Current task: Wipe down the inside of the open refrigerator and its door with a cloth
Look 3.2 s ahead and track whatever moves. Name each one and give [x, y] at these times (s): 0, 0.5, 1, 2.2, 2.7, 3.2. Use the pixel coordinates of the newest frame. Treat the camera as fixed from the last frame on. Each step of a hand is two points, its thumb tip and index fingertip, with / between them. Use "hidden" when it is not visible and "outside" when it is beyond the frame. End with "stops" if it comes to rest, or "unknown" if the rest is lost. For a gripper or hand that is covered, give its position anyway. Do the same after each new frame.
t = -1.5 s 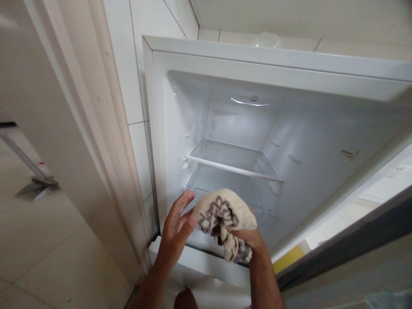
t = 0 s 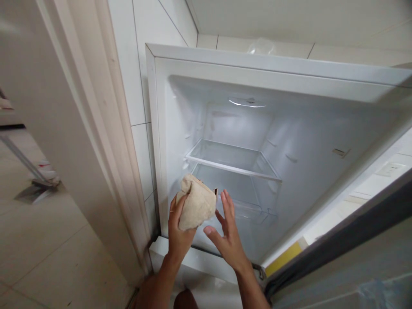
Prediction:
beige patterned cloth: [196, 203] [208, 209] [211, 207] [189, 176] [198, 161] [203, 151]
left hand: [201, 215]/[186, 197] [202, 227]/[198, 198] [183, 211]/[197, 199] [169, 183]/[154, 170] [171, 179]/[159, 176] [170, 183]/[157, 180]
right hand: [206, 229]/[221, 197] [201, 251]/[220, 194] [202, 235]/[227, 192] [189, 180]/[190, 168] unknown

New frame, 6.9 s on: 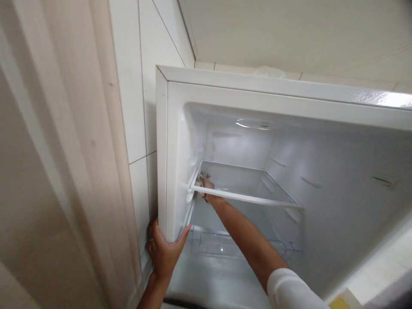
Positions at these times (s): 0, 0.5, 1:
beige patterned cloth: hidden [201, 207] [212, 212]
left hand: [187, 224]/[156, 218] [189, 239]/[155, 220] [194, 239]/[151, 230]

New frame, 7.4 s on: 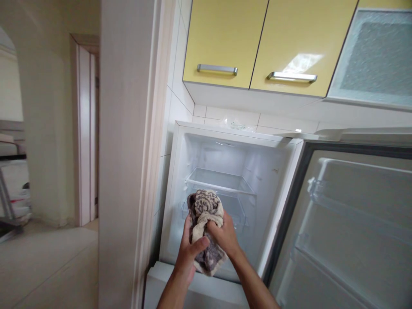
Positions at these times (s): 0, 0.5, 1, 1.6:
beige patterned cloth: [207, 227] [191, 229] [195, 223] [196, 237]
left hand: [204, 237]/[195, 210] [203, 238]/[189, 214] [201, 242]/[181, 207] [185, 231]/[170, 221]
right hand: [209, 221]/[205, 212] [193, 255]/[195, 212] [216, 230]/[221, 199] [218, 231]/[214, 223]

